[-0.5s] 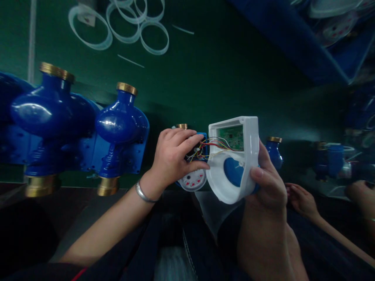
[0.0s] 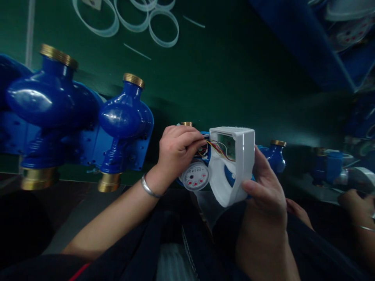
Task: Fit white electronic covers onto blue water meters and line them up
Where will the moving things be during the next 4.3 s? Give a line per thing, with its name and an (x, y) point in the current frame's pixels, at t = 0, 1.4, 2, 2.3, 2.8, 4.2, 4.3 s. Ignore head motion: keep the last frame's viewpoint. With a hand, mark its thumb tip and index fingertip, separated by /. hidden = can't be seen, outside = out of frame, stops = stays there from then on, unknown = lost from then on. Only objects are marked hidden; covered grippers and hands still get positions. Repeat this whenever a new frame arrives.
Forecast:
white electronic cover with blue lid: (232, 165) (203, 160) (202, 155) (199, 155) (200, 154) (200, 194) (202, 199)
blue water meter with brass ends: (194, 160) (191, 161) (188, 158) (186, 157) (184, 156) (190, 231) (190, 240)
left hand: (205, 140)/(203, 138) (198, 134)/(198, 141) (186, 139)/(185, 124) (181, 139)/(185, 124) (180, 137)/(186, 126) (212, 151)/(211, 158) (214, 151)/(212, 160)
right hand: (243, 179)/(250, 142) (200, 175)/(214, 141) (193, 172)/(204, 142) (192, 171)/(199, 143) (192, 170)/(197, 143) (245, 163)/(234, 141) (259, 169)/(239, 144)

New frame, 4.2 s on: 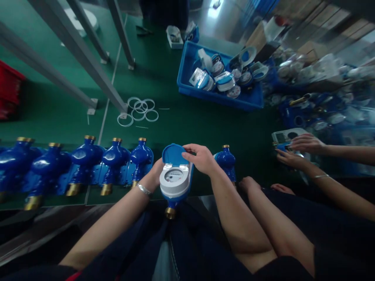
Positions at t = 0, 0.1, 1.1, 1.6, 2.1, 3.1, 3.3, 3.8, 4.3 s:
blue water meter with brass ends: (174, 193) (173, 193) (175, 161) (166, 156) (166, 158) (165, 160) (165, 160) (166, 158) (163, 157)
blue water meter with brass ends: (226, 164) (226, 164) (226, 164) (226, 164) (226, 164) (211, 164) (187, 159) (187, 154) (187, 150)
right hand: (182, 154)/(179, 149) (182, 153)/(178, 149) (178, 173)/(185, 163) (170, 165)/(176, 162) (177, 163)/(179, 168) (253, 162)/(245, 161) (249, 162)/(240, 161) unknown

